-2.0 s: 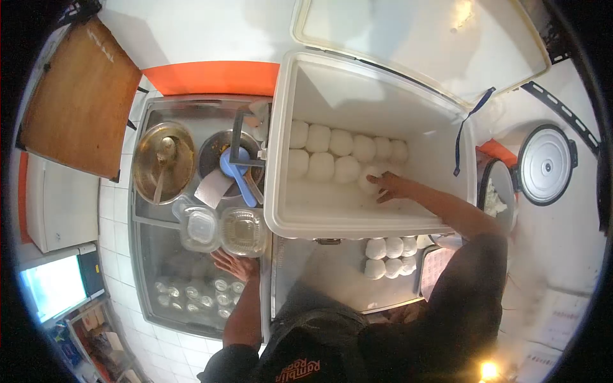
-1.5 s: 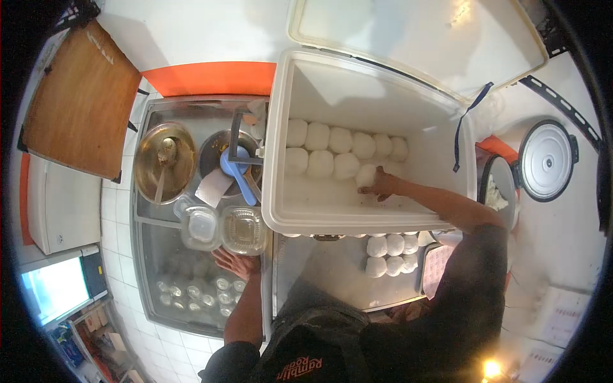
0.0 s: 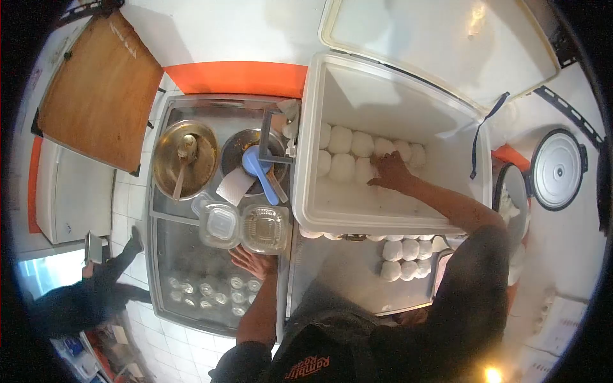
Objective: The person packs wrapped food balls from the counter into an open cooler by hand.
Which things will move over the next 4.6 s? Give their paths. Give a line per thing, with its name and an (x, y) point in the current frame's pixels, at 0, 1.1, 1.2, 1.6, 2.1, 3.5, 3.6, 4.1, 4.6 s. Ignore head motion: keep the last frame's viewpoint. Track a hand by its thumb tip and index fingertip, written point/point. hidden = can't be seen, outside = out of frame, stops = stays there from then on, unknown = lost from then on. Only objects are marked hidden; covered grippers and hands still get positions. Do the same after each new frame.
white wrapped food ball: (366, 170) (385, 173) stops
white wrapped food ball: (391, 271) (391, 271) (391, 271) (393, 270) (369, 278) (401, 173) stops
right hand: (375, 187)/(377, 164) (390, 196)/(380, 177) (403, 186)/(394, 168) (404, 267)/(406, 261) (368, 285)/(383, 268) (402, 175)/(400, 171) (400, 174)/(399, 172) (388, 172)/(379, 190) (518, 238)/(500, 244)

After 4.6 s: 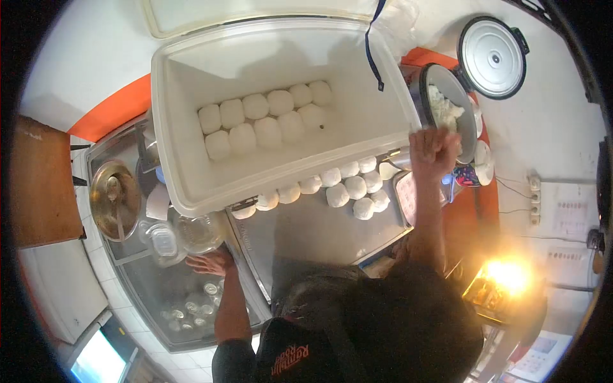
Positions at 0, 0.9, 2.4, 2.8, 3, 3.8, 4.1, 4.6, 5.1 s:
white wrapped food ball: (363, 208) (376, 158) (326, 111) stops
white wrapped food ball: (379, 200) (379, 200) (379, 200) (379, 200) (379, 200) (298, 124) (252, 155) (248, 165) (237, 167)
right hand: (456, 134)/(435, 149) (383, 164)/(347, 138) (333, 115)/(321, 108) (352, 110)/(349, 103) (418, 171)/(417, 175) (299, 130)/(285, 110) (244, 172)/(250, 152) (249, 167)/(260, 165) (245, 170)/(251, 171)

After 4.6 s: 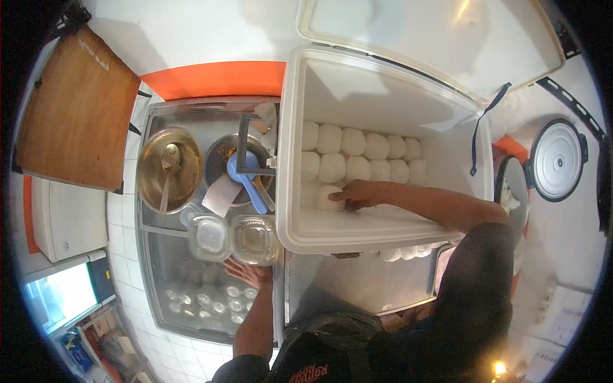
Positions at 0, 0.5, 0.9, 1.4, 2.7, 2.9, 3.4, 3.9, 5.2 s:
white wrapped food ball: (329, 197) (319, 196) (310, 193) stops
white wrapped food ball: (390, 254) (390, 254) (390, 254) (390, 254) (368, 186) (360, 198) (332, 196) stops
white wrapped food ball: (408, 252) (408, 252) (408, 252) (408, 252) (408, 252) (408, 252) (408, 252) (408, 252) (407, 176)
right hand: (332, 201)/(339, 201) (328, 202)/(330, 203) (319, 211)/(329, 206) (419, 236)/(417, 242) (359, 195)/(368, 174) (357, 198)/(370, 185) (347, 210)/(336, 193) (470, 244)/(471, 242) (402, 193)/(403, 166)

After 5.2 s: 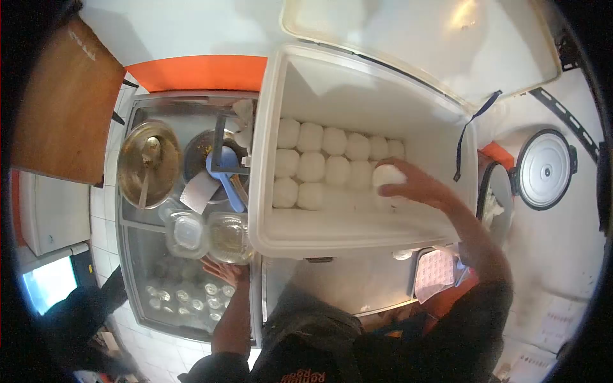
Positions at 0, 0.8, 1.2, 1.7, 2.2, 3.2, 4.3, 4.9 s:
white wrapped food ball: (388, 180) (363, 198) (357, 198) (346, 198) (335, 197) stops
white wrapped food ball: (402, 254) (402, 254) hidden hidden hidden (406, 243) (378, 196) (360, 200)
right hand: (381, 198)/(384, 169) (360, 208)/(370, 181) (354, 205)/(370, 206) (341, 187)/(346, 195) (333, 183)/(349, 203) (395, 241)/(413, 234) (368, 196)/(385, 187) (365, 202)/(368, 193)

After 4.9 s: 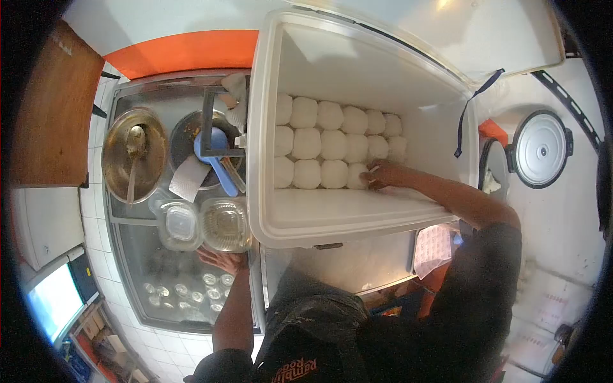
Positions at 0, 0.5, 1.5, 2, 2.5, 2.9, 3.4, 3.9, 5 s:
white wrapped food ball: hidden hidden (484, 240) (390, 172) (379, 174) stops
right hand: (363, 179)/(366, 169) (504, 210)/(496, 211) (493, 248)/(487, 211) (382, 187)/(392, 165) (383, 182)/(380, 168) (395, 148)/(396, 132) (394, 167)/(387, 139) (406, 159)/(389, 137) (401, 163)/(388, 140)

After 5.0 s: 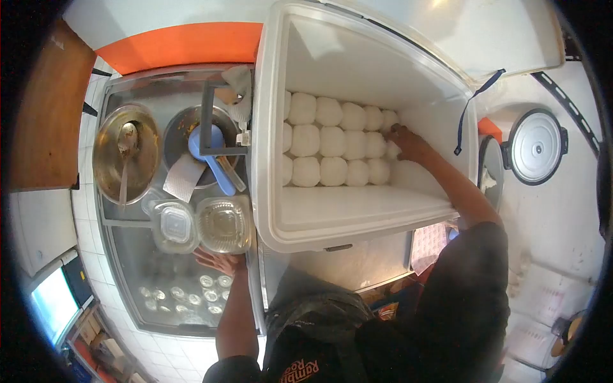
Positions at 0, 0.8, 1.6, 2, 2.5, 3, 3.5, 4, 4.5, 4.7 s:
white wrapped food ball: hidden hidden hidden (418, 227) (429, 158) (398, 170) (394, 172) (400, 175) stops
white wrapped food ball: hidden hidden hidden hidden hidden hidden hidden (375, 217) (375, 216) (429, 253)
right hand: (400, 160)/(387, 137) (444, 208)/(436, 212) (386, 205)/(390, 196) (420, 228)/(422, 221) (435, 166)/(432, 143) (400, 174)/(405, 154) (408, 188)/(410, 183) (390, 244)/(384, 241) (379, 216)/(381, 212) (441, 261)/(427, 238)

